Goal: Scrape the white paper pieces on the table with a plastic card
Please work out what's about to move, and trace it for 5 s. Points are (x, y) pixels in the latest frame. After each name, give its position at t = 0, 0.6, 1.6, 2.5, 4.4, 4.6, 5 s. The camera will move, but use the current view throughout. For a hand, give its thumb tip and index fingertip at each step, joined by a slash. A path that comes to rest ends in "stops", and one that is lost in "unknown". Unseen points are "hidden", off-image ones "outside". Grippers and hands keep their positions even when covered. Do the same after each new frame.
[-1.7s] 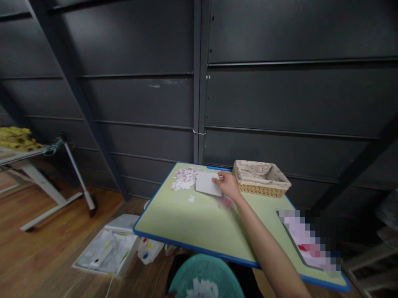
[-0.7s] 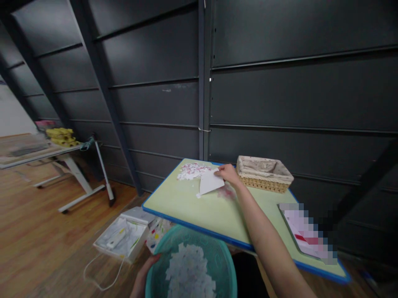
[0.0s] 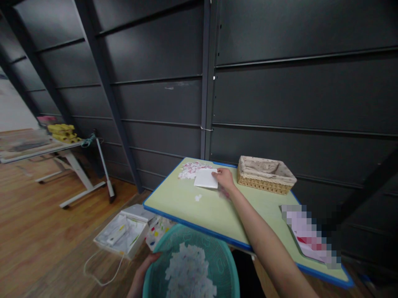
white plastic card: (206, 178) (208, 186) (210, 190) (208, 188) (205, 191) stops
small clump of white paper pieces: (198, 197) (198, 200) (196, 206) (197, 205) (195, 209) (193, 212) (192, 214)
left hand: (164, 256)/(169, 256) (163, 253)/(170, 248) (163, 250)/(168, 245) (165, 251)/(170, 246) stops
right hand: (213, 174)/(213, 173) (213, 179)/(216, 180) (212, 182)/(214, 181) (211, 180)/(213, 180) (208, 183)/(210, 182) stops

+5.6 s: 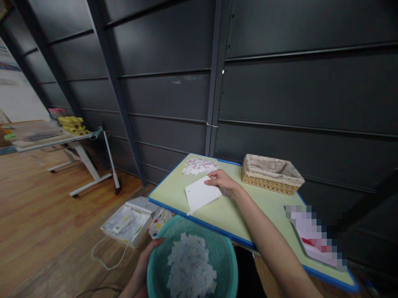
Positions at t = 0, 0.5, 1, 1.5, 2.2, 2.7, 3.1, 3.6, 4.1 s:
white plastic card: (203, 194) (206, 182) (211, 184) (211, 186) (206, 189) (200, 197) (204, 184) (219, 165) (219, 169)
small clump of white paper pieces: (190, 214) (198, 202) (197, 204) (196, 206) (194, 209) (189, 220) hidden hidden hidden
right hand: (205, 185)/(210, 184) (210, 176)/(212, 176) (215, 177)/(218, 177) (213, 178)/(215, 178) (208, 181)/(210, 180) (203, 187)/(210, 187) (208, 177)/(211, 177) (226, 161)/(226, 161) (224, 165)/(225, 164)

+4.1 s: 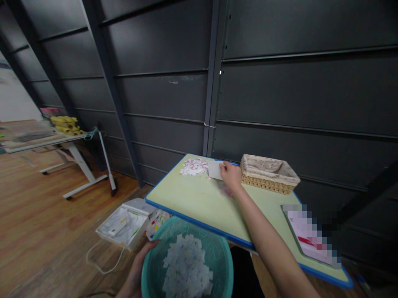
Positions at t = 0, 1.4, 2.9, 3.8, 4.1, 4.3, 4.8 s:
white plastic card: (216, 170) (217, 174) (211, 181) (209, 182) (212, 182) (212, 183) (202, 195)
right hand: (222, 166)/(222, 164) (222, 166)/(222, 167) (215, 173)/(214, 175) (213, 172)/(213, 175) (214, 174)/(216, 176) (214, 174)/(216, 177) (205, 185)/(206, 186)

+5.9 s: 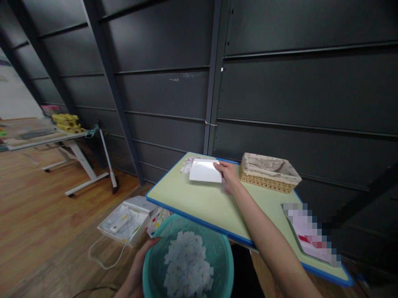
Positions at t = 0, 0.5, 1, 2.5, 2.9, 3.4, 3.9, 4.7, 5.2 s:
white plastic card: (205, 171) (215, 171) (214, 174) (207, 191) (202, 185) (208, 168) (205, 170) stops
left hand: (164, 242)/(164, 243) (164, 240)/(168, 241) (164, 240)/(170, 240) (165, 242)/(164, 244) (165, 242)/(164, 244) (166, 241)/(166, 244) (165, 239)/(165, 244) (165, 240)/(171, 238) (165, 240)/(168, 242)
right hand: (214, 165)/(213, 166) (220, 165)/(219, 167) (219, 167)/(218, 170) (210, 182)/(208, 180) (207, 180)/(205, 179) (213, 166)/(211, 164) (208, 171)/(205, 168) (210, 168)/(207, 166) (210, 169)/(208, 167)

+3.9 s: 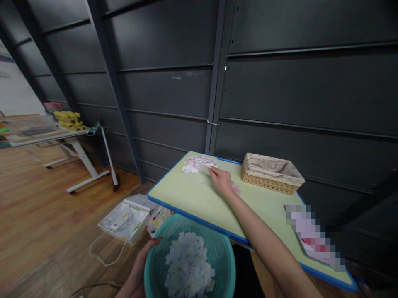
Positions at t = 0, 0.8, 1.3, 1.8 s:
left hand: (166, 239)/(166, 243) (166, 240)/(172, 238) (166, 240)/(168, 241) (166, 239)/(166, 243)

